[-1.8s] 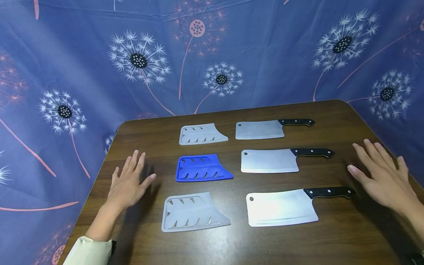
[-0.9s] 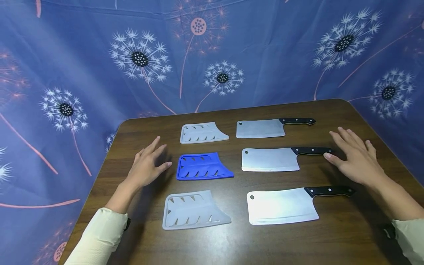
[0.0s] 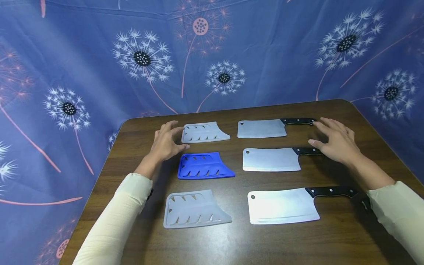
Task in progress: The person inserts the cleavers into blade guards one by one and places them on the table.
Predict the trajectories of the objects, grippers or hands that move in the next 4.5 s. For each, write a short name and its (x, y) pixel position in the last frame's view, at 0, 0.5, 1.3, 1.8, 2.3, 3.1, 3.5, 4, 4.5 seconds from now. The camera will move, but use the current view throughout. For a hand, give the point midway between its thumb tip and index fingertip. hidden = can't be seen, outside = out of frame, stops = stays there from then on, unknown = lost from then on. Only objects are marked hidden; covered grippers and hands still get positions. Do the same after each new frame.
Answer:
small translucent white blade guard: (203, 133) (203, 133) (203, 133) (203, 133) (203, 132) (204, 134) (204, 133) (201, 124) (202, 119)
steel cleaver with black handle: (275, 128) (275, 128) (275, 128) (275, 128) (275, 127) (274, 128) (276, 129) (278, 116) (277, 110)
left hand: (190, 138) (196, 136) (202, 133) (206, 133) (207, 133) (208, 135) (208, 133) (203, 124) (203, 120)
right hand: (318, 130) (307, 125) (300, 122) (298, 121) (299, 123) (300, 123) (302, 123) (308, 112) (310, 108)

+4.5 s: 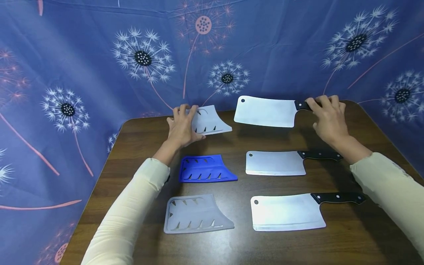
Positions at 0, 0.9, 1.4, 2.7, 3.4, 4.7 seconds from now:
small translucent white blade guard: (204, 121) (207, 115) (206, 115) (214, 121) (223, 124) (223, 127)
steel cleaver with black handle: (283, 112) (286, 110) (286, 111) (267, 120) (244, 124) (240, 125)
left hand: (206, 121) (207, 115) (207, 115) (215, 120) (225, 124) (226, 126)
right hand: (317, 110) (323, 106) (324, 107) (304, 112) (279, 116) (270, 118)

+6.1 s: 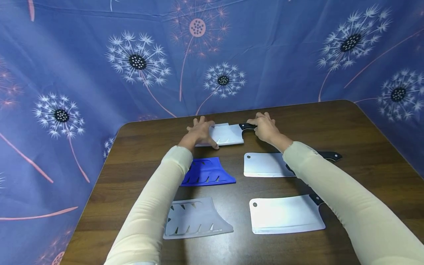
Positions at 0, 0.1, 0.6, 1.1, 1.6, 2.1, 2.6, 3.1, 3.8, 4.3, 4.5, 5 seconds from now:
blue blade guard: (205, 172) (205, 172) (205, 172) (205, 172) (205, 172) (205, 172) (205, 172) (205, 172) (205, 172) (206, 172) (207, 169) (206, 158)
steel cleaver with black handle: (280, 165) (280, 165) (280, 165) (280, 165) (280, 165) (280, 165) (280, 165) (295, 168) (295, 167) (294, 167) (295, 164) (297, 155)
left hand: (221, 136) (220, 137) (220, 138) (220, 136) (213, 137) (210, 144) (210, 157) (210, 172) (210, 174) (210, 173) (210, 170) (207, 160)
right hand: (257, 125) (257, 126) (257, 127) (256, 126) (265, 125) (281, 134) (298, 141) (309, 153) (311, 157) (313, 156) (317, 152) (320, 143)

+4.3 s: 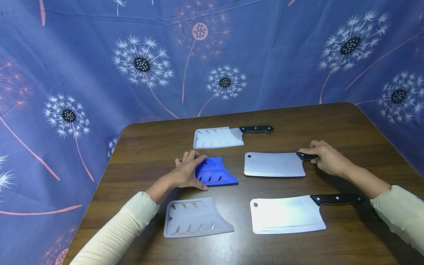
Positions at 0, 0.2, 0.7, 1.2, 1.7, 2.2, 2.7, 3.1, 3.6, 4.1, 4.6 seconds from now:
blue blade guard: (207, 172) (208, 169) (207, 158) (205, 151) (206, 149) (207, 149) (207, 149) (207, 148) (211, 151) (218, 151) (218, 151)
steel cleaver with black handle: (290, 163) (291, 160) (290, 151) (289, 144) (291, 147) (293, 147) (292, 150) (287, 150) (278, 153) (268, 154) (267, 154)
left hand: (211, 173) (212, 170) (208, 160) (206, 153) (207, 151) (208, 151) (208, 150) (209, 149) (213, 151) (219, 151) (218, 152)
right hand: (314, 157) (318, 152) (320, 144) (322, 138) (321, 140) (322, 137) (322, 139) (317, 142) (309, 142) (298, 140) (295, 139)

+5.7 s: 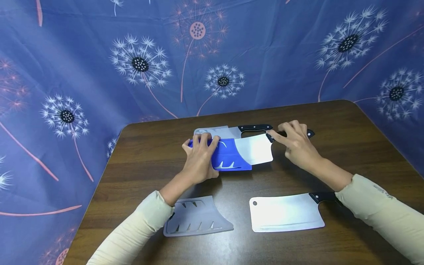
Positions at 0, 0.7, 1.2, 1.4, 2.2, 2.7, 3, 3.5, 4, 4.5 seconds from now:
blue blade guard: (222, 155) (228, 157) (227, 159) (227, 160) (228, 166) (227, 168) stops
steel cleaver with black handle: (257, 149) (245, 153) (244, 156) (244, 156) (244, 162) stops
left hand: (223, 156) (229, 158) (229, 160) (229, 161) (230, 167) (230, 169) (230, 170) (232, 169) (225, 176) (216, 188)
right hand: (283, 136) (270, 143) (267, 145) (267, 145) (264, 153) (262, 156) (263, 156) (267, 156) (285, 163) (302, 175)

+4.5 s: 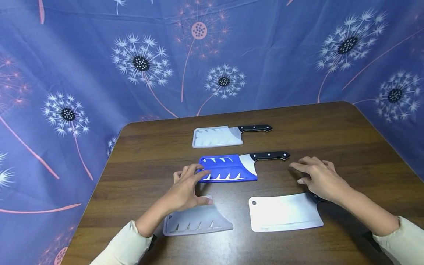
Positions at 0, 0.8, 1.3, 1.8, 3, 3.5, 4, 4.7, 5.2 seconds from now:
large translucent gray blade guard: (194, 217) (194, 217) (196, 216) (196, 215) (198, 202) (201, 185) (203, 179) stops
large steel cleaver with black handle: (302, 210) (302, 210) (302, 210) (303, 208) (301, 198) (300, 184) (301, 176) (300, 171) (299, 172)
left hand: (215, 187) (205, 213) (205, 217) (205, 216) (205, 204) (208, 188) (210, 181) stops
right hand: (301, 175) (316, 185) (318, 191) (319, 196) (321, 186) (329, 176) (330, 167) (332, 163) (329, 163)

